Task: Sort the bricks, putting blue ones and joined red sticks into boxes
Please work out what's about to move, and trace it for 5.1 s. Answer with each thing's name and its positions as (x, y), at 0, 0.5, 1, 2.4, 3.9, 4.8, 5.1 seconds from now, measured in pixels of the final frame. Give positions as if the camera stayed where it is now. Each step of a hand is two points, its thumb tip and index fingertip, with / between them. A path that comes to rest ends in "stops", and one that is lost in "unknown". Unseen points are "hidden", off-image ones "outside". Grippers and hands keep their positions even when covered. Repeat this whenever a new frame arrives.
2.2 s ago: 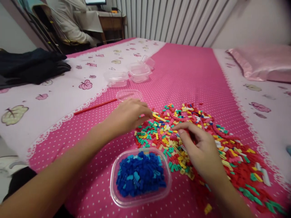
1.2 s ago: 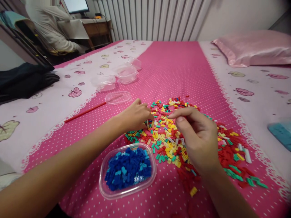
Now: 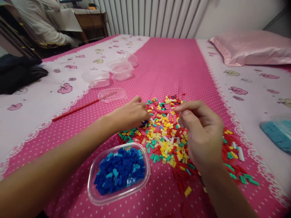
long red stick of joined bricks: (75, 110) (75, 110) (75, 110) (75, 110) (52, 108) (120, 123) (120, 121)
left hand: (143, 121)/(145, 123) (144, 124)/(146, 122) (141, 126)/(145, 123) (123, 181)/(133, 152) (50, 108)/(56, 108) (113, 124)/(117, 123) (112, 123)/(116, 122)
right hand: (183, 110)/(175, 112) (181, 111)/(173, 113) (180, 112)/(171, 113) (165, 122)/(160, 122) (163, 120)/(159, 112) (157, 124)/(154, 121) (157, 125)/(154, 123)

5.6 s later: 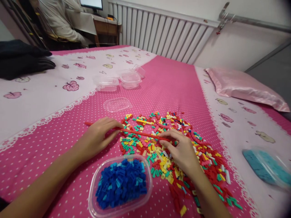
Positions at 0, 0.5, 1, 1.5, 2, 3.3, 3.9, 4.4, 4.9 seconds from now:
long red stick of joined bricks: (127, 131) (127, 132) (125, 135) (124, 135) (125, 136) (126, 137) (122, 134) (123, 137) (123, 139)
left hand: (120, 131)/(122, 130) (120, 132)/(123, 132) (122, 135)/(126, 133) (124, 136)/(128, 135) (124, 136)/(127, 135) (125, 137)/(127, 136) (125, 136)/(128, 129) (125, 138)/(128, 136) (125, 140)/(127, 138)
right hand: (161, 139)/(157, 137) (160, 140)/(157, 139) (158, 143)/(155, 138) (156, 142)/(157, 141) (156, 142)/(156, 140) (156, 143)/(154, 140) (156, 141)/(155, 140) (156, 142)/(155, 142) (154, 143)/(151, 140)

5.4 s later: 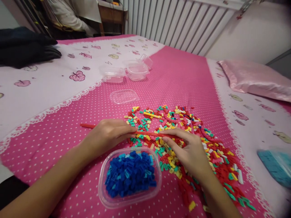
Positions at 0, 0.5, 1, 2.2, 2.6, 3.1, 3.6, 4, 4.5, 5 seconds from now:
long red stick of joined bricks: (133, 132) (135, 131) (135, 131) (135, 134) (135, 133) (135, 135) (135, 135) (135, 135) (138, 134) (138, 136)
left hand: (134, 134)/(136, 132) (150, 137)/(151, 134) (150, 137)/(151, 137) (150, 139)/(150, 139) (150, 139)/(150, 139) (150, 141)/(151, 138) (152, 141)/(151, 139) (150, 140)/(150, 137) (150, 140)/(152, 139) (152, 141)/(152, 140)
right hand: (163, 137)/(160, 134) (161, 138)/(158, 137) (159, 139)/(157, 137) (159, 141)/(156, 139) (158, 140)/(156, 136) (158, 140)/(157, 139) (157, 140)/(157, 139) (157, 140)/(158, 134) (155, 140)/(157, 139) (156, 140)/(157, 140)

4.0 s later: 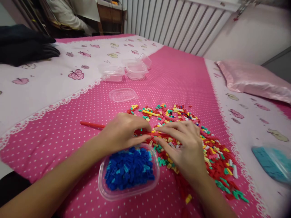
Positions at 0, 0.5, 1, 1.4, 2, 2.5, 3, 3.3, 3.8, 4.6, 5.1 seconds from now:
long red stick of joined bricks: (134, 132) (136, 131) (137, 132) (140, 129) (150, 120) (145, 121) (152, 124) (152, 127) (155, 130) (148, 127) (150, 129)
left hand: (149, 137)/(149, 134) (149, 137)/(150, 135) (150, 137)/(151, 136) (139, 132)/(141, 127) (117, 110)/(116, 109) (124, 119)/(122, 119) (146, 120)/(148, 120) (148, 125)/(149, 125) (155, 135)/(159, 129) (139, 129)/(143, 125) (140, 130)/(144, 127)
right hand: (155, 136)/(156, 131) (153, 136)/(155, 135) (154, 136)/(155, 136) (159, 134)/(161, 133) (194, 118)/(192, 111) (170, 128)/(164, 123) (166, 129)/(162, 128) (164, 130)/(159, 127) (161, 131)/(157, 129) (164, 131)/(161, 129) (161, 132)/(158, 132)

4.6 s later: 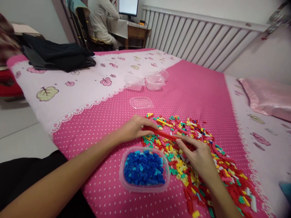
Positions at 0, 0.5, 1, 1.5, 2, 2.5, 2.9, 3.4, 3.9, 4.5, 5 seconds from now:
long red stick of joined bricks: (162, 134) (163, 136) (163, 136) (166, 135) (166, 134) (166, 135) (166, 136) (168, 138) (167, 138) (158, 121) (157, 129)
left hand: (154, 134)/(158, 131) (155, 135)/(159, 133) (156, 135)/(160, 133) (154, 131)/(157, 129) (156, 131)/(156, 129) (155, 133)/(157, 129) (156, 137)/(160, 132) (160, 139)/(163, 136) (163, 141)/(163, 140) (160, 123)/(158, 127) (156, 133)/(155, 132)
right hand: (177, 140)/(173, 138) (174, 141)/(170, 140) (174, 141)/(171, 141) (174, 143)/(171, 134) (175, 142)/(172, 137) (176, 142)/(173, 136) (175, 144)/(172, 138) (173, 142)/(170, 136) (172, 144)/(169, 138) (185, 134)/(176, 134) (184, 137)/(181, 128)

